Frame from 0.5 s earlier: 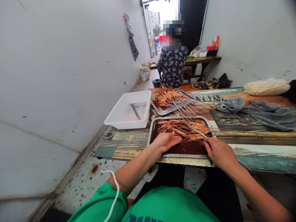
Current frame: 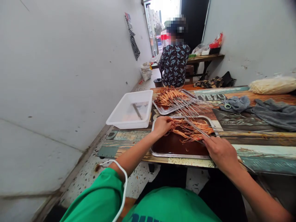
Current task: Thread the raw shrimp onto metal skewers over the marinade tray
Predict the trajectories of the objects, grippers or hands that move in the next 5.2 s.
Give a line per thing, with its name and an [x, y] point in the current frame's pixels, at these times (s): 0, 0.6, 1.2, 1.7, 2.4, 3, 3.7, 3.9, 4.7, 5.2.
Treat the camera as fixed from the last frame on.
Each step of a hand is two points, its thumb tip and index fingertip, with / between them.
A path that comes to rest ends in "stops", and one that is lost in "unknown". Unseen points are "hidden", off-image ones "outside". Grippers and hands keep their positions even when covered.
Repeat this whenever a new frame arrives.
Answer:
raw shrimp: [179, 133] [183, 133] [182, 132] [183, 134] stops
raw shrimp: hidden hidden [176, 114] [178, 122] [176, 121] [174, 118] [175, 118] [176, 118] [176, 119] [178, 121]
left hand: [172, 122]/[173, 121] [180, 122]/[182, 123] [177, 117]/[179, 118] [176, 120]/[176, 120] [177, 123]/[178, 122] [178, 123]/[178, 121] [180, 123]/[179, 121] [182, 123]/[179, 121] [182, 122]/[181, 121] [183, 124]/[182, 124]
right hand: [205, 142]/[203, 138] [208, 141]/[202, 133] [209, 143]/[202, 134] [210, 146]/[201, 137] [210, 147]/[200, 138] [211, 147]/[201, 139] [212, 147]/[202, 139] [212, 147]/[201, 138] [213, 147]/[201, 138] [210, 145]/[201, 138]

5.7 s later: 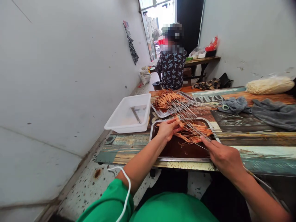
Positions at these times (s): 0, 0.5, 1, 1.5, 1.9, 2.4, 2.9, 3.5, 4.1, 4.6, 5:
raw shrimp: [179, 122] [176, 122] [178, 123] [179, 123] [180, 126] [182, 127] [184, 128] [184, 128] [184, 130] [185, 132] [181, 138]
left hand: [181, 122]/[180, 121] [179, 123]/[179, 123] [181, 124]/[181, 124] [181, 125]/[182, 125] [179, 122]/[178, 122] [180, 125]/[181, 125] [181, 125]/[181, 125] [180, 123]/[181, 125] [180, 125]/[181, 126] [182, 128]/[184, 128] [177, 133]/[179, 136]
right hand: [211, 147]/[201, 138] [210, 147]/[200, 139] [212, 149]/[201, 140] [209, 146]/[200, 139] [210, 149]/[201, 140] [209, 148]/[200, 140] [209, 148]/[200, 140] [207, 147]/[198, 138] [206, 149]/[198, 140] [205, 149]/[198, 141] [208, 145]/[209, 146]

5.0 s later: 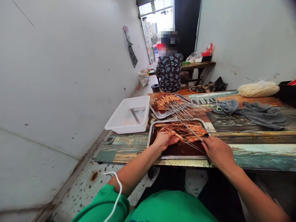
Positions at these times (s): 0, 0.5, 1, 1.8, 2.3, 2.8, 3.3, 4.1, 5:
left hand: [174, 132]/[176, 134] [163, 131]/[164, 132] [175, 124]/[175, 124] [176, 126]/[176, 124] [172, 126]/[172, 126] [168, 123]/[168, 123] [170, 123]/[172, 121] [179, 131]/[174, 128] [176, 125]/[177, 122]
right hand: [203, 142]/[204, 143] [204, 140]/[206, 144] [204, 141]/[205, 142] [205, 141]/[206, 144] [206, 140]/[206, 141] [205, 139]/[206, 139] [205, 140]/[205, 141] [203, 140]/[203, 141] [203, 143]/[198, 138]

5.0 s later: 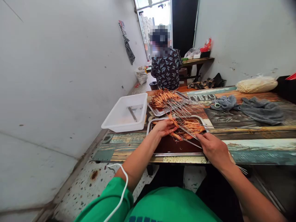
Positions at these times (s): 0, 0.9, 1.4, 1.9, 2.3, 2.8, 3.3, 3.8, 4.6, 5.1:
raw shrimp: [173, 120] [169, 117] [170, 115] stops
left hand: [173, 122]/[175, 119] [172, 119]/[173, 117] [173, 119]/[174, 116] [173, 118]/[173, 116] stops

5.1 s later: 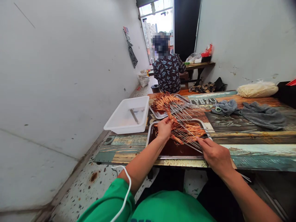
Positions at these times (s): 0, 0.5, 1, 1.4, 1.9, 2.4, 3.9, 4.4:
raw shrimp: [171, 117] [172, 116] [172, 118] [174, 119] [174, 120] [177, 122] [180, 125] [183, 127]
left hand: [175, 119]/[174, 118] [178, 120]/[177, 119] [178, 120]/[178, 120] [179, 122]/[179, 122] [177, 122]/[178, 121] [180, 124]/[181, 124] [177, 123]/[177, 122] [181, 124]/[181, 124]

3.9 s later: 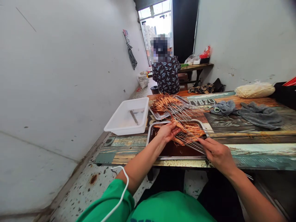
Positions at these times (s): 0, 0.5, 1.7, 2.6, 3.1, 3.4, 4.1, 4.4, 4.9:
raw shrimp: [179, 126] [182, 127] [178, 130] [177, 135] [175, 140] stops
raw shrimp: hidden hidden hidden hidden hidden hidden hidden [162, 126] [173, 128]
left hand: [176, 123]/[176, 123] [180, 125]/[180, 124] [176, 127]/[176, 128] [173, 133]/[173, 132] [172, 140]/[173, 143] [165, 128]/[166, 128] [159, 129]/[159, 130] [159, 128]/[160, 129] [173, 128]/[173, 127]
right hand: [204, 145]/[196, 138] [203, 144]/[196, 138] [200, 141]/[198, 141] [200, 139]/[200, 143] [197, 144]/[194, 142] [198, 144]/[194, 140] [197, 144]/[194, 141] [197, 144]/[193, 140] [199, 145]/[193, 137]

